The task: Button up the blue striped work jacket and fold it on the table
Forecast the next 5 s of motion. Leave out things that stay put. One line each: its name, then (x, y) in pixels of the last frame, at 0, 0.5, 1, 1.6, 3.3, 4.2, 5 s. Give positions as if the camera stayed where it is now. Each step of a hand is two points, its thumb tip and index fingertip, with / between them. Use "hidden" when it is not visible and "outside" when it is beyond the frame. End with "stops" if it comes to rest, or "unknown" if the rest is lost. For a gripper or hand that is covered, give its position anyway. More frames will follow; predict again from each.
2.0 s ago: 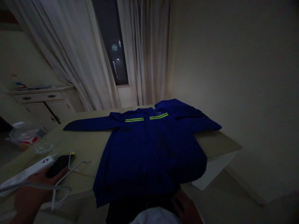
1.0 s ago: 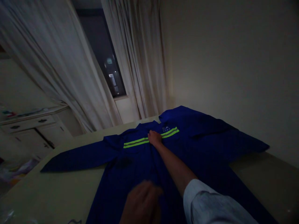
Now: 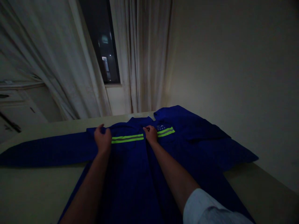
blue work jacket with reflective stripes: (146, 169) (151, 168) (158, 167) (162, 171) (156, 187) (145, 199) (146, 208)
left hand: (107, 130)/(103, 126) (141, 143)/(142, 135) (143, 146)/(143, 138) (141, 145)/(144, 137) (146, 146)/(142, 137) outside unknown
right hand: (145, 128)/(145, 129) (151, 128)/(149, 125) (145, 135)/(143, 133) (147, 136)/(146, 135) unknown

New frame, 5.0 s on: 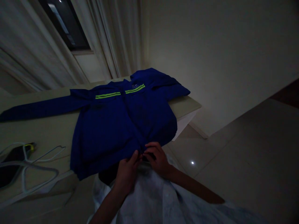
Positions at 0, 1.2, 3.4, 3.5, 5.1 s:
blue work jacket with reflective stripes: (125, 121) (126, 121) (125, 121) (125, 121) (132, 114)
right hand: (146, 154)/(144, 152) (145, 157)/(142, 155) (144, 155)/(142, 152) (143, 155)/(142, 152) (127, 93)/(126, 93)

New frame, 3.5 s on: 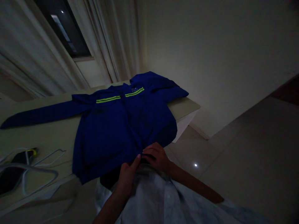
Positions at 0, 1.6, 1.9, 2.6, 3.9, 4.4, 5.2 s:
blue work jacket with reflective stripes: (125, 124) (132, 117) (129, 116) (127, 124) (124, 121) stops
right hand: (143, 157)/(142, 154) (126, 97)/(125, 96) (123, 93)/(123, 92) (141, 128)/(142, 122) (144, 158)/(139, 146) (159, 149)/(143, 146) (140, 123)/(140, 117)

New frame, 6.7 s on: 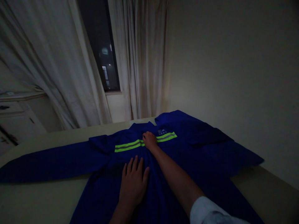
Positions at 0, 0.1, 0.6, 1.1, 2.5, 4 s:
right hand: (144, 137)/(143, 138) (143, 137)/(143, 138) (143, 138)/(143, 139) (145, 135)/(144, 135) (144, 139)/(142, 140) (165, 123)/(162, 125)

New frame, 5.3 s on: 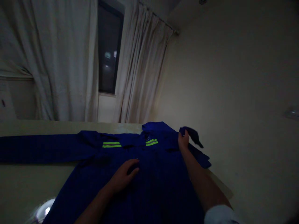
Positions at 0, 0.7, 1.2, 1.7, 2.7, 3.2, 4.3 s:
blue work jacket with reflective stripes: (135, 174) (130, 178) (128, 180) (137, 179) (133, 179) stops
left hand: (137, 168)/(138, 160) (105, 148)/(99, 144) unknown
right hand: (172, 131)/(175, 128) (151, 155)/(154, 149) (150, 154)/(152, 147) (157, 147)/(158, 142) (151, 147)/(161, 139) (146, 153)/(151, 143) (162, 146)/(167, 142)

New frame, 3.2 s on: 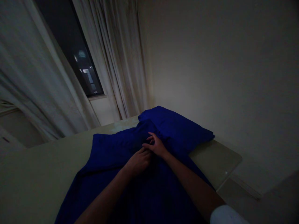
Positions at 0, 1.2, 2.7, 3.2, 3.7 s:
blue work jacket with reflective stripes: (135, 175) (136, 173) (130, 213) (133, 211) (125, 168)
left hand: (149, 161)/(153, 159) (95, 149)/(88, 151) outside unknown
right hand: (142, 146)/(146, 133) (159, 132)/(164, 127) outside outside/(205, 209) (185, 119)/(177, 126)

